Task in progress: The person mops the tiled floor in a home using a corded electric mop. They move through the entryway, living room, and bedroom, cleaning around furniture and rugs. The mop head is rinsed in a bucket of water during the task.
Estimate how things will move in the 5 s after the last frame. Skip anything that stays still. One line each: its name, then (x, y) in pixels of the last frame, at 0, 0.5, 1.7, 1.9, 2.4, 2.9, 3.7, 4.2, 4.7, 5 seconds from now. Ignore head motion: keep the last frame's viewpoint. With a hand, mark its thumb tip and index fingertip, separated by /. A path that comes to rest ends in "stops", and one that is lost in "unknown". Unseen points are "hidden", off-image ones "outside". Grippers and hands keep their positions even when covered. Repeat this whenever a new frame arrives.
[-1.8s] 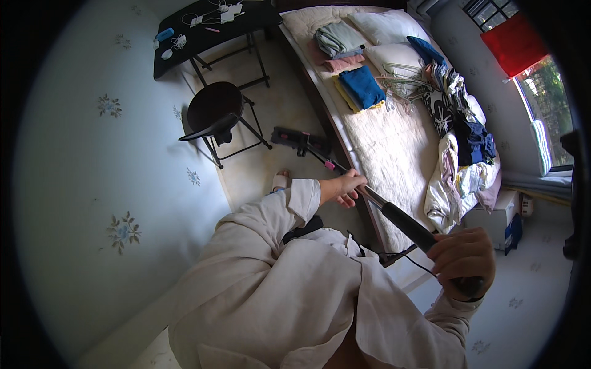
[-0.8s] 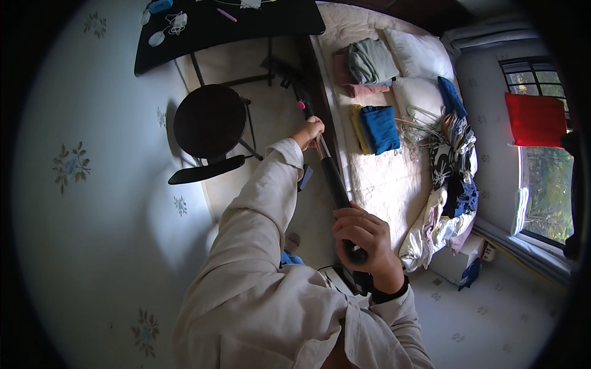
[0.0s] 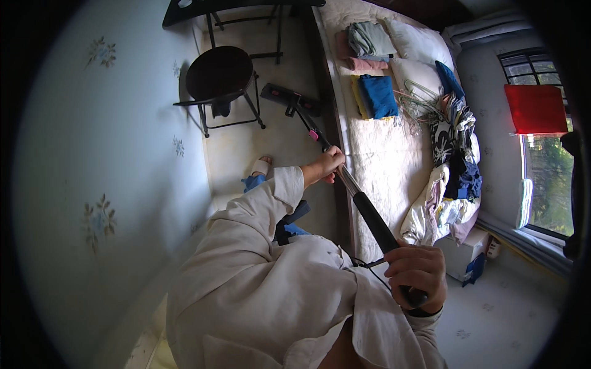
flat mop with pink accents: (330, 153) (350, 191) (364, 210) (366, 241) (365, 205) (344, 149) (346, 157) (360, 169) (311, 160) (265, 115)
folding chair with round seat: (221, 79) (221, 79) (221, 79) (221, 79) (221, 79) (226, 73) (290, 61) stops
left hand: (345, 157)/(343, 158) (360, 179)/(359, 177) (379, 207)/(374, 209) (384, 237)/(376, 238) (215, 102)/(230, 110) (209, 100)/(212, 99) (289, 74)/(289, 75) (299, 93)/(301, 104) (313, 141)/(322, 156) (284, 109)/(283, 114)
right hand: (394, 276)/(399, 278) (423, 320)/(425, 326) (444, 338)/(451, 332) (462, 351)/(470, 352) (522, 280)/(524, 279) (542, 213)/(543, 219) (545, 217)/(544, 234) unknown

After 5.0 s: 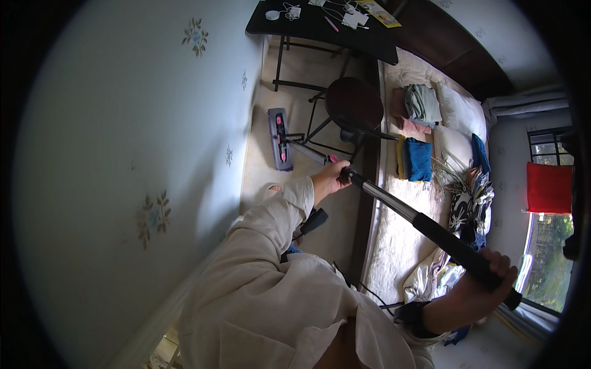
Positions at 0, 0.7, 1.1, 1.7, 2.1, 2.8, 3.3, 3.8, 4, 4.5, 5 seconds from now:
flat mop with pink accents: (349, 174) (312, 100) (320, 147) (373, 255) (379, 248) (315, 320) (341, 295) (321, 129) (318, 120) (333, 220) (323, 293)
left hand: (348, 162)/(346, 166) (323, 116)/(320, 118) (330, 148)/(327, 151) (369, 221)/(367, 228) (387, 211)/(385, 214) (324, 267)/(325, 269) (351, 240)/(349, 242) (326, 111)/(321, 114) (322, 107)/(320, 109) (329, 186)/(331, 188) (307, 256)/(311, 257)
right hand: (513, 273)/(503, 279) (356, 161)/(371, 153) (437, 235)/(455, 231) (502, 323)/(507, 317) (480, 337)/(484, 335) outside outside (457, 153)/(462, 146) (448, 121)/(452, 117) (522, 241)/(523, 220) (452, 275)/(450, 266)

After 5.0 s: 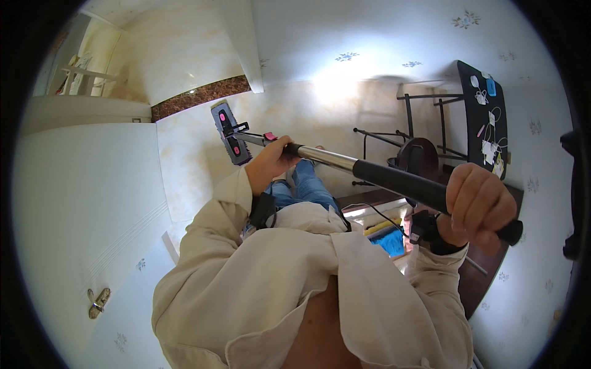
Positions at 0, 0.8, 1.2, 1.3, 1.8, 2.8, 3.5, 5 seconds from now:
flat mop with pink accents: (292, 149) (419, 146) (429, 93) (418, 75) (417, 85) (438, 80) (457, 81) (466, 62)
black folding table: (484, 118) (484, 118) (484, 118) (484, 118) (484, 118) (476, 131) (482, 123) (482, 123)
left hand: (292, 140)/(294, 145) (412, 144)/(406, 141) (432, 95)/(432, 93) (422, 74)/(423, 77) (423, 84)/(422, 91) (440, 78)/(438, 85) (459, 76)/(459, 79) (460, 86)/(458, 85)
right hand: (479, 241)/(486, 228) (512, 253)/(510, 258) (515, 148)/(515, 139) (497, 146)/(493, 142) (463, 200)/(455, 200) (472, 191)/(458, 195) (543, 162)/(541, 156) (490, 71)/(495, 69)

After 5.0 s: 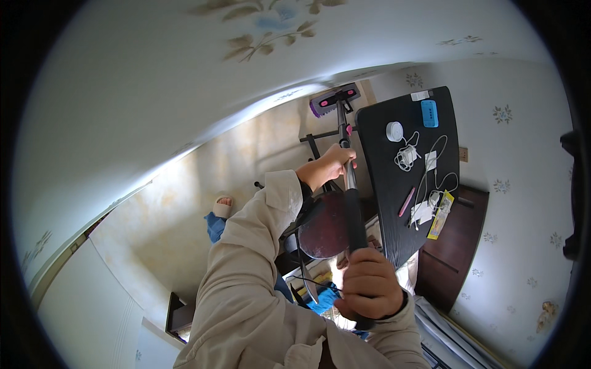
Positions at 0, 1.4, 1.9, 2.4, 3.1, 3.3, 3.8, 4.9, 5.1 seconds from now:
flat mop with pink accents: (346, 149) (318, 290) (352, 157) (356, 155) (272, 286) (225, 324) (221, 332) (338, 284) (342, 232)
left hand: (355, 156)/(351, 156) (362, 264)/(356, 269) (358, 157)/(353, 155) (361, 156)/(358, 158) (319, 248)/(313, 255) (275, 274)/(274, 281) (222, 265)/(222, 267) (353, 223)/(349, 225) (350, 225)/(346, 227)

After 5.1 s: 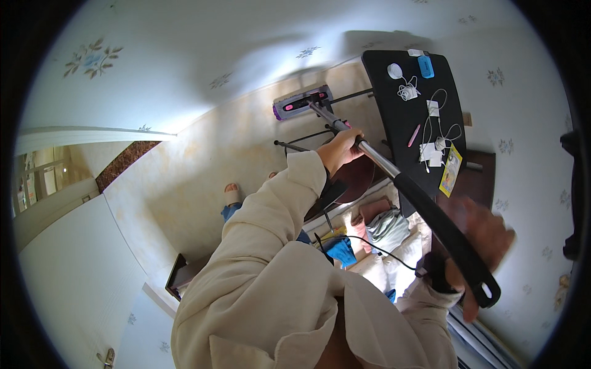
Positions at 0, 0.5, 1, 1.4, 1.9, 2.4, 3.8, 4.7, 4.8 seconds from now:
flat mop with pink accents: (356, 140) (343, 150) (312, 170) (255, 191) (237, 172) (213, 134) (362, 77) (341, 85) (331, 92)
left hand: (363, 133)/(360, 135) (350, 140)/(347, 139) (318, 158)/(316, 156) (261, 177)/(258, 177) (240, 164)/(239, 163) (205, 128)/(211, 129) (374, 88)/(370, 88) (373, 98)/(371, 102) (366, 101)/(364, 107)
right hand: (473, 256)/(476, 221) (404, 157)/(392, 152) (404, 148)/(398, 144) (394, 151)/(388, 146) (411, 187)/(406, 173) (369, 219)/(373, 189) (358, 127)/(361, 116) (431, 158)/(444, 154) (445, 184)/(458, 180)

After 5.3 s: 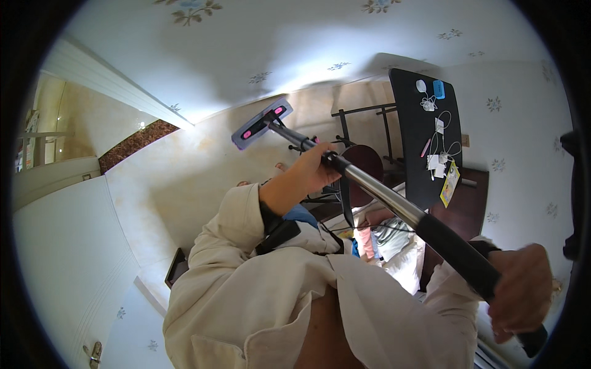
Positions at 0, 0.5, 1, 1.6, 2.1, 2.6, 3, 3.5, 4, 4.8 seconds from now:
flat mop with pink accents: (332, 161) (251, 166) (169, 199) (187, 226) (179, 200) (216, 160) (248, 143) (255, 161) (241, 177) (260, 186)
white remote control: hidden (262, 123) (262, 123) (263, 126) (345, 115) (415, 149) stops
left hand: (334, 146)/(332, 151) (253, 138)/(253, 141) (164, 194)/(171, 200) (167, 268)/(172, 273) (178, 184)/(187, 199) (231, 140)/(238, 157) (257, 130)/(260, 142) (262, 149)/(267, 159) (247, 162)/(252, 172) (268, 171)/(271, 183)
right hand: (501, 334)/(505, 332) (469, 282)/(463, 223) (270, 136)/(270, 135) (255, 137)/(257, 136) (348, 128)/(343, 126) (415, 163)/(412, 165) (418, 210)/(414, 217) (419, 208)/(417, 212) (420, 205)/(418, 209) unknown

